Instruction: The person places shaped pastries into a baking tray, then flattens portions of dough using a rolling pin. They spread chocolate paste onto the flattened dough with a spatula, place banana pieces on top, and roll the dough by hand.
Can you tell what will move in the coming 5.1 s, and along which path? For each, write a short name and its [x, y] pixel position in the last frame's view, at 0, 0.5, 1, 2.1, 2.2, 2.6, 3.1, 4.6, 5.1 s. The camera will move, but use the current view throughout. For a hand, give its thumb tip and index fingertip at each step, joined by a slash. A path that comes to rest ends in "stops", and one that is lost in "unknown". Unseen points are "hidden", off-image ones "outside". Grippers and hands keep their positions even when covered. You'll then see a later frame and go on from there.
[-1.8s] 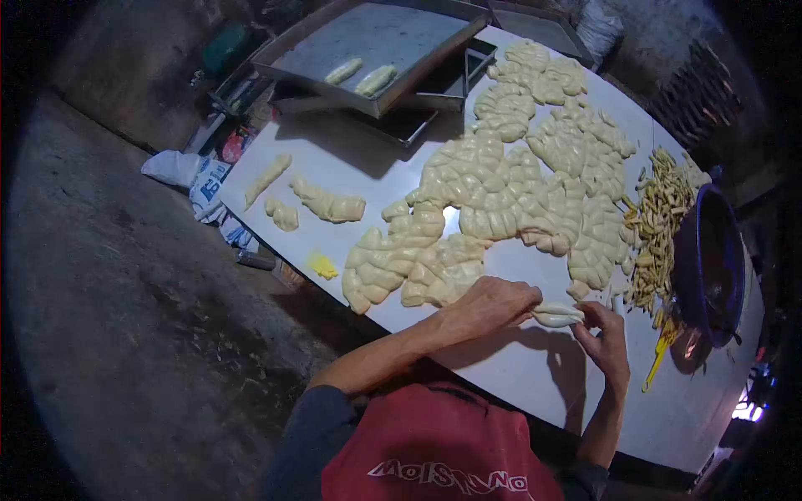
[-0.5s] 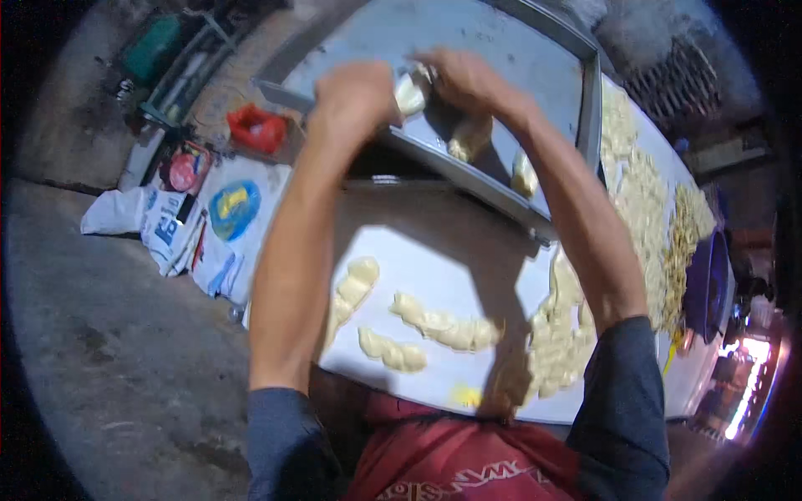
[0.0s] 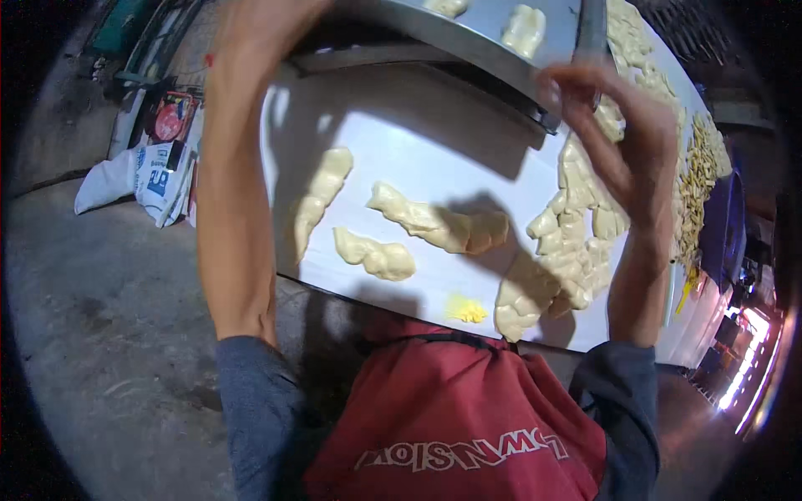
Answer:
smooth dough portion: [484, 232] [489, 240] [509, 234] [552, 281] [552, 286] [558, 303] [392, 344] [597, 297] [612, 301]
left hand: outside [486, 256]/[496, 209] [489, 244]/[500, 217] [553, 291]/[550, 262] [553, 299]/[547, 262] [564, 307]/[555, 289] [388, 346]/[369, 333] [592, 304]/[589, 280] [599, 319]/[609, 292]
right hand: [549, 100]/[534, 65] [487, 249]/[494, 224] [496, 240]/[499, 226] [571, 308]/[594, 278] [612, 291]/[636, 277] [586, 296]/[608, 269] [487, 337]/[489, 302] [621, 319]/[637, 308] [606, 297]/[613, 281]

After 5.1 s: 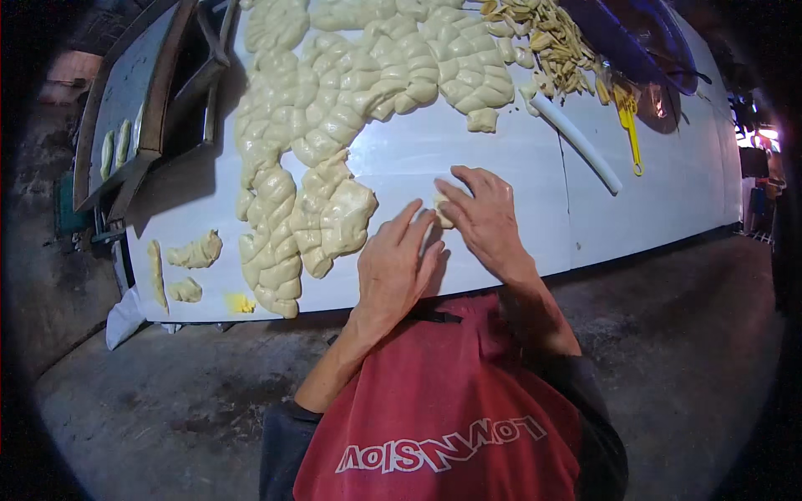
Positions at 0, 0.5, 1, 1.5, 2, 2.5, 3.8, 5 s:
ragged dough portion: hidden hidden hidden [535, 92] [535, 92] [535, 92] [535, 92] [552, 118]
white rolling pin: [578, 142] [578, 142] [578, 142] [566, 141] [451, 202] [436, 156] [446, 135] [617, 161]
left hand: [439, 245]/[423, 203] [455, 269]/[435, 208] [454, 276]/[442, 221] [452, 244]/[414, 185] [432, 199]/[400, 162] [429, 115]/[409, 74] unknown
right hand: [446, 209]/[446, 185] [450, 269]/[457, 204] [445, 261]/[447, 204] [572, 159]/[577, 140] [466, 191]/[466, 150] [462, 171]/[469, 121] [454, 114]/[463, 72] [551, 110]/[556, 111]

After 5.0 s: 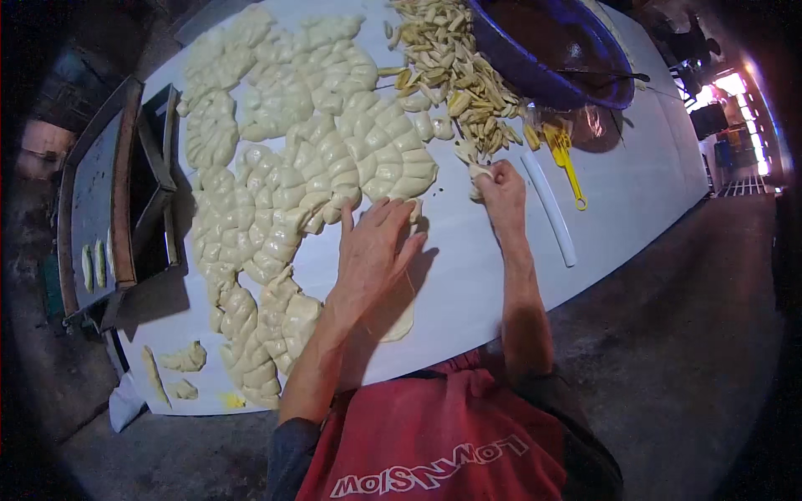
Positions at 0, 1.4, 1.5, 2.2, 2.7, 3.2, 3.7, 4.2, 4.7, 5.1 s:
ragged dough portion: [480, 179] [480, 246] [475, 248] [451, 266] [462, 268] [469, 270] [457, 266] stops
white rolling pin: [550, 208] [550, 208] [550, 208] [550, 208] [550, 208] [550, 208] [539, 202] [457, 254] [462, 237] [470, 283]
left hand: [418, 235]/[412, 202] [469, 248]/[454, 235] [467, 249]/[456, 240] [466, 300]/[451, 264] [469, 314]/[449, 271] [468, 287]/[456, 250] [483, 323]/[463, 281] [435, 254]/[403, 220] [435, 220]/[408, 174] [464, 295]/[442, 256]
right hand: [477, 172]/[484, 169] [484, 229]/[471, 219] [476, 234]/[464, 223] [455, 304]/[448, 249] [472, 315]/[465, 259] [469, 309]/[466, 250] [536, 227]/[547, 202] [467, 231]/[465, 197] [479, 248]/[477, 220] [483, 292]/[475, 262]

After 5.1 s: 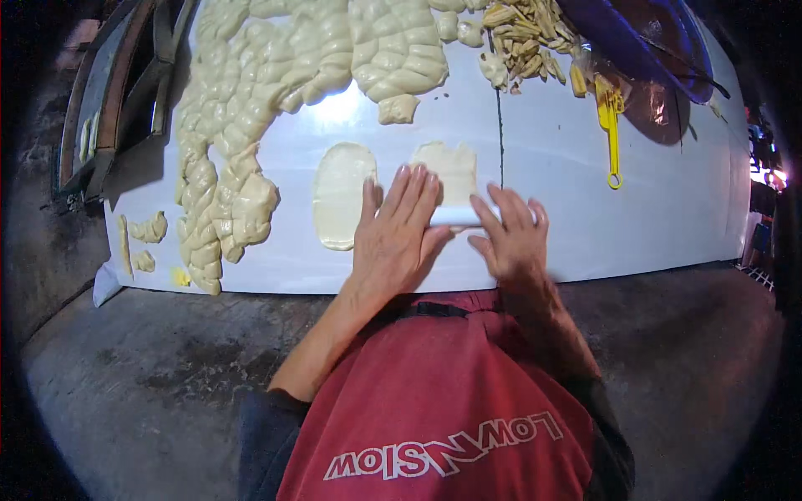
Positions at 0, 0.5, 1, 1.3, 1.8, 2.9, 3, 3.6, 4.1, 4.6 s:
white rolling pin: [454, 217] [452, 209] [443, 140] [545, 127] stops
yellow spatula: [610, 128] [610, 128] [610, 128] [610, 128] [608, 121] [622, 37] [625, 39] [638, 38] [490, 213] [483, 206]
left hand: [445, 229]/[431, 175] [437, 220]/[420, 169] [426, 92]/[398, 43] [444, 189]/[431, 136] [445, 243]/[430, 192] [436, 277]/[442, 248] [437, 278]/[445, 247] [433, 273]/[431, 248] [435, 263]/[431, 245] [437, 259]/[434, 243]
right hand: [470, 235]/[471, 196] [467, 213]/[471, 169] [477, 171]/[469, 131] [484, 174]/[498, 122] [606, 133]/[618, 130] [631, 43]/[627, 39] [632, 40]/[628, 41] [648, 39]/[638, 45] [517, 211]/[514, 197] [515, 217]/[515, 205]

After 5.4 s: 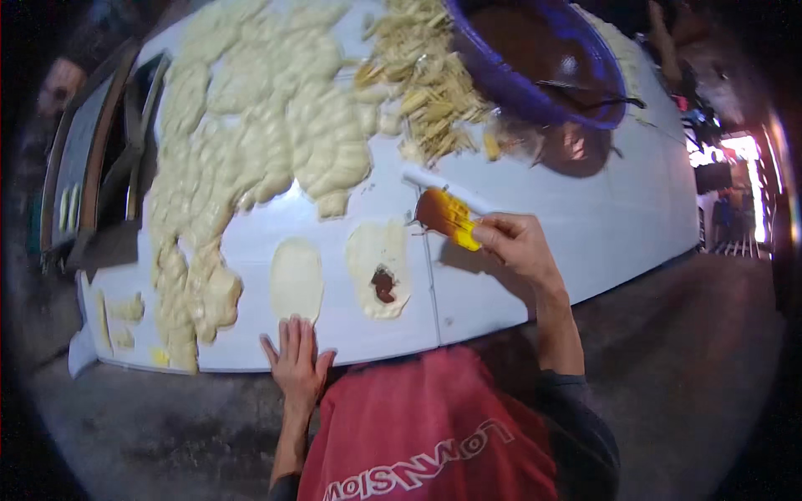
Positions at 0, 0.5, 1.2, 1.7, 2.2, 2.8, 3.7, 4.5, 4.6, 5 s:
yellow spatula: [457, 224] [529, 94] [541, 90] [341, 275] [319, 295] [328, 295] [574, 143] [539, 175] stops
left hand: [327, 346]/[303, 320] [322, 346]/[313, 324] [320, 347]/[315, 328] [334, 339]/[326, 319] [335, 340]/[329, 321] [334, 340]/[325, 320] [320, 343]/[313, 321] [323, 347]/[316, 326] stops
right hand: [479, 227]/[475, 227] [537, 96]/[539, 91] [550, 92]/[549, 101] [370, 267]/[367, 257] [351, 296]/[342, 286] [357, 300]/[354, 290] [587, 159]/[587, 147] [483, 125]/[487, 117] [456, 106]/[459, 98] [440, 117]/[445, 105]

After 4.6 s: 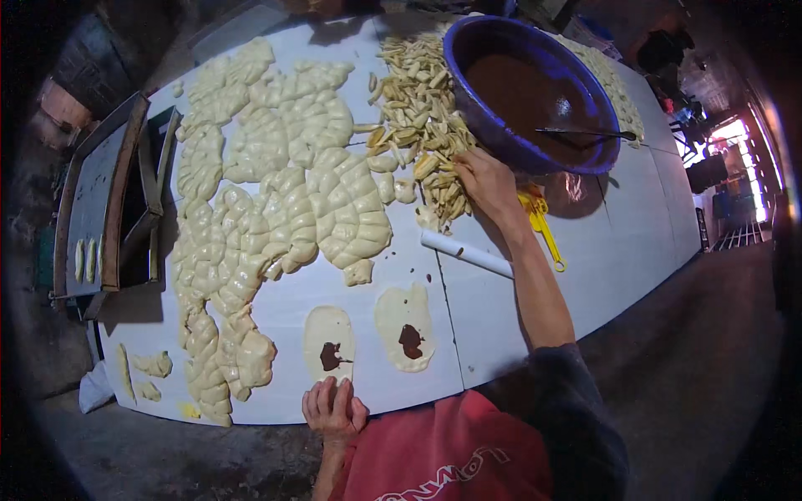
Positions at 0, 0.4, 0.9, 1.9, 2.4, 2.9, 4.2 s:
banana piece: hidden [436, 176] [406, 155] [413, 345] [412, 343] hidden hidden
left hand: [352, 398]/[344, 380] [353, 400]/[346, 382] [356, 399]/[348, 382] [380, 391]/[376, 377] [401, 368]/[404, 359] [386, 342]/[383, 334] [389, 336]/[387, 327]
right hand: [458, 165]/[459, 156] [444, 177]/[447, 163] [404, 157]/[414, 149] [427, 351]/[421, 338] [434, 355]/[428, 344] [439, 327]/[436, 317] [424, 326]/[427, 317]

